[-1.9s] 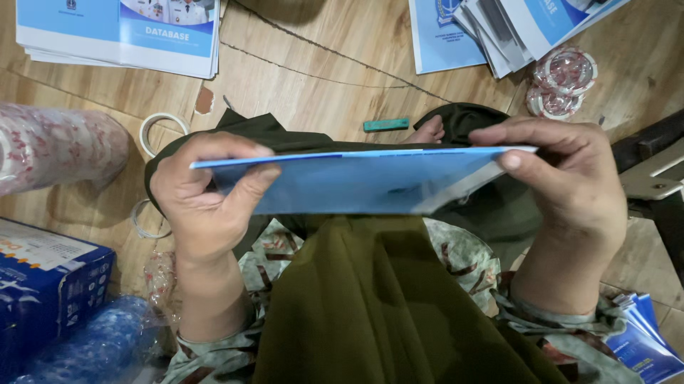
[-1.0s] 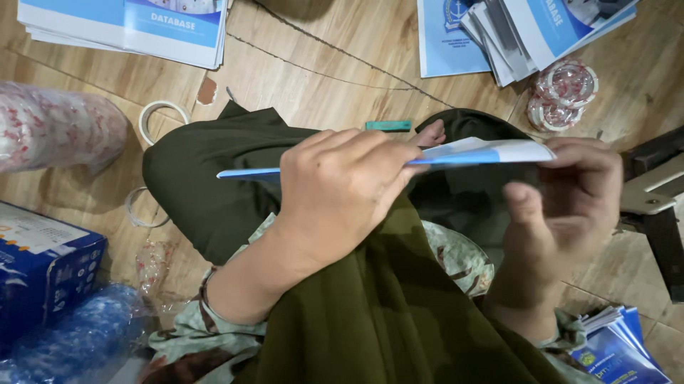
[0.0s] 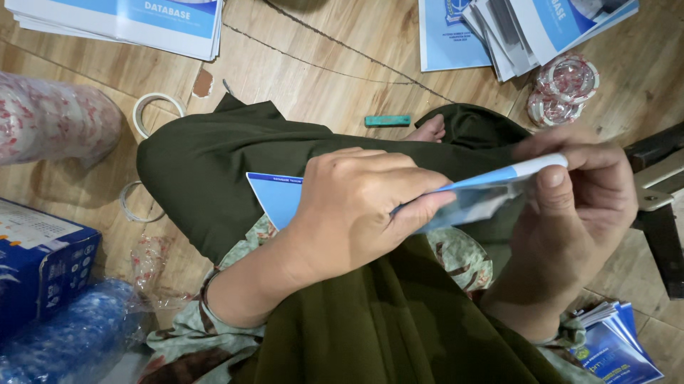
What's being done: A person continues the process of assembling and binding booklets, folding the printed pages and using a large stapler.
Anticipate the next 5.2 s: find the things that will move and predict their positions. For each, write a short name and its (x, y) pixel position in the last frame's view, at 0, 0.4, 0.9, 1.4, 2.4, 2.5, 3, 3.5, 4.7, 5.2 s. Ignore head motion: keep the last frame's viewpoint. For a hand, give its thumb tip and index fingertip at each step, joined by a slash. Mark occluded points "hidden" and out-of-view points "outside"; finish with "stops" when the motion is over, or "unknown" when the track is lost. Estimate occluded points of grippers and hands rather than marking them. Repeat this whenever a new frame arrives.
blue DATABASE booklet: (444, 201) (444, 211) (434, 221) (419, 221) (350, 182) (347, 193) (360, 190) (368, 190) (370, 55) (328, 48)
left hand: (449, 196)/(440, 202) (443, 199)/(437, 205) (457, 193)/(446, 200) (440, 185)/(429, 194) (332, 143)/(331, 135) (343, 149)/(344, 137) (367, 156)/(360, 131) (374, 158)/(371, 148) unknown
right hand: (553, 174)/(560, 175) (528, 190)/(505, 170) (522, 185)/(520, 186) (464, 184)/(464, 178) (424, 166)/(421, 126) (402, 156)/(399, 138) (402, 152)/(410, 153) (400, 159)/(403, 155) (403, 52)/(408, 50) (361, 58)/(367, 57)

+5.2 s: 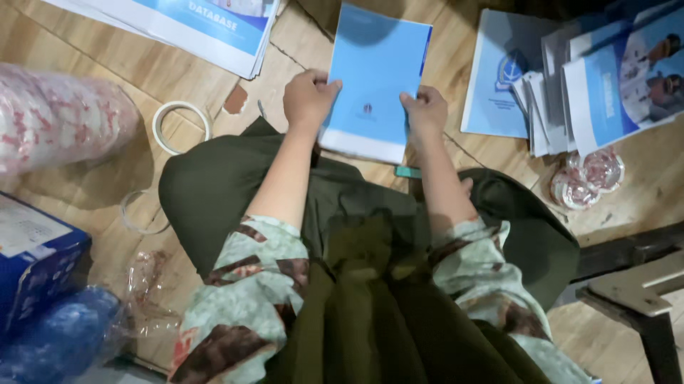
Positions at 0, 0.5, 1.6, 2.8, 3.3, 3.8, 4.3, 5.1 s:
blue DATABASE booklet: (374, 83) (374, 94) stops
small green lighter: (407, 172) (407, 172) (407, 172) (407, 172) (407, 172) (423, 158) (425, 31) (410, 189)
left hand: (339, 88)/(334, 92) (347, 49)/(337, 49) (345, 49)/(335, 64) (341, 53)/(336, 43) (394, 142)/(405, 60) (391, 139)/(405, 56) (381, 139)/(404, 62) (393, 137)/(403, 54)
right hand: (404, 99)/(411, 99) (399, 114)/(416, 70) (397, 115)/(401, 57) (395, 118)/(420, 55) (401, 109)/(419, 54) (429, 170)/(429, 159) (433, 44)/(428, 25) (426, 198)/(419, 193)

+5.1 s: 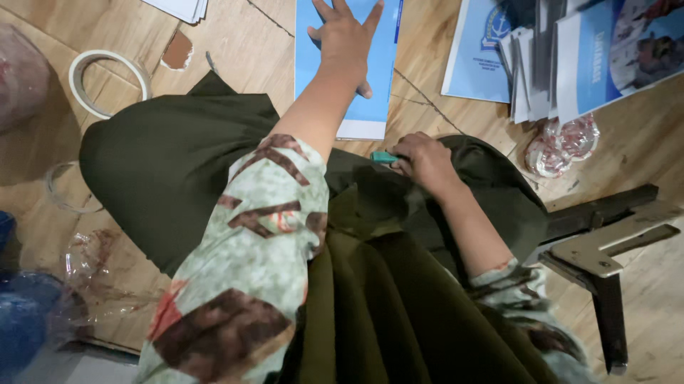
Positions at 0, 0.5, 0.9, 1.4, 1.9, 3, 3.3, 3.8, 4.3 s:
blue DATABASE booklet: (347, 53) (378, 20) (374, 40) (365, 50) (359, 49) (352, 59) (351, 61) (351, 62) (348, 66)
left hand: (368, 99)/outside (336, 32)/(339, 7) (317, 44)/(340, 50) (346, 64)/(306, 75) (339, 76)/(298, 79) (323, 72)/(298, 73) stops
right hand: (403, 167)/(395, 162) (392, 80)/(398, 68) (396, 80)/(409, 66) (391, 92)/(399, 90) (392, 95)/(400, 93) (369, 124)/(377, 91) (370, 123)/(377, 91) (371, 132)/(376, 92) (373, 134)/(375, 93)

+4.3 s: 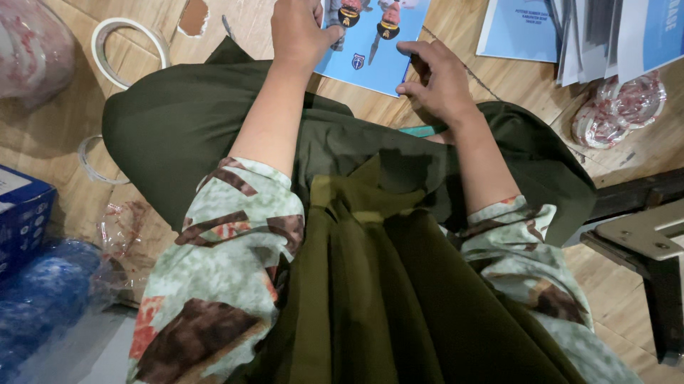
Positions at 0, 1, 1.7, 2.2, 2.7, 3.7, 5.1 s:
blue DATABASE booklet: (372, 21) (371, 23) (371, 23) (371, 22) (377, 20) (373, 4) (374, 2)
small green lighter: (419, 131) (419, 131) (419, 131) (419, 131) (419, 131) (419, 131) (405, 115)
left hand: (349, 27)/(315, 30) (351, 38)/(319, 31) (350, 39)/(325, 30) (349, 39)/(318, 30) (347, 19)/outside (356, 67)/(385, 14) (363, 66)/(386, 13)
right hand: (398, 98)/(402, 52) (399, 102)/(402, 53) (399, 101)/(401, 53) (399, 102)/(401, 54) (398, 97)/(403, 50) (419, 10)/outside (422, 123)/(412, 124)

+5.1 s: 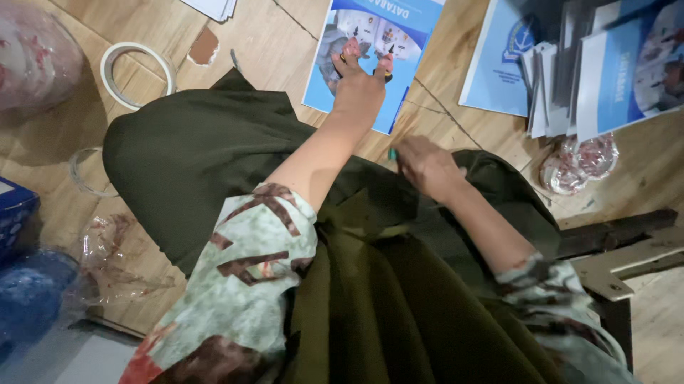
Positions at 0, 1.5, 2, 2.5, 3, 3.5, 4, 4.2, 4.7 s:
blue DATABASE booklet: (372, 53) (379, 50) (398, 167) (433, 247) (524, 191) (491, 144) outside outside outside
small green lighter: (393, 155) (394, 170) stops
pale blue insert with emblem: hidden hidden hidden hidden hidden hidden outside outside (418, 77)
left hand: (358, 107)/(381, 63) (356, 99)/(325, 45) (417, 148)/(455, 80) (446, 223)/(443, 217) (401, 156)/(399, 124) (404, 150)/(406, 144) outside outside outside
right hand: (408, 164)/(399, 164) (396, 130)/(414, 114) (462, 165)/(470, 146) (553, 222)/(551, 220) (546, 313)/(565, 206) (489, 186)/(484, 184) outside outside (501, 15)/(509, 25)

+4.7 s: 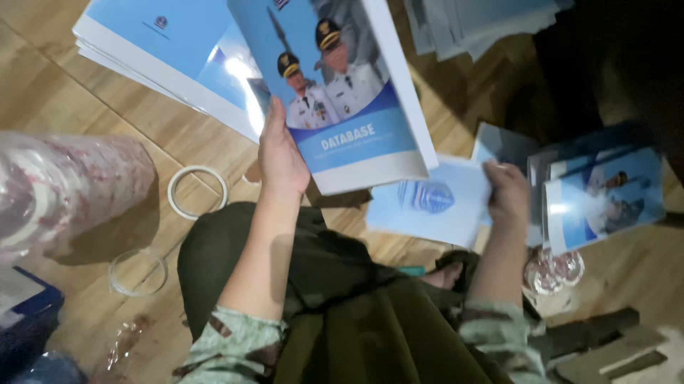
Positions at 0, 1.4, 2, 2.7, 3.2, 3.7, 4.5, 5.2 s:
blue DATABASE booklet: (337, 85) (493, 352) (456, 318) (513, 378) outside outside (431, 280) (613, 195)
left hand: (272, 103)/(284, 90) (451, 329)/(460, 294) (403, 306)/(426, 283) (413, 383)/(431, 375) outside outside (414, 259)/(409, 248) (378, 196)/(375, 170)
right hand: (490, 160)/(496, 166) (583, 331)/(579, 319) (488, 379)/(481, 342) outside/(519, 358) outside/(524, 346) outside/(536, 383) (489, 325)/(478, 297) (576, 226)/(615, 235)

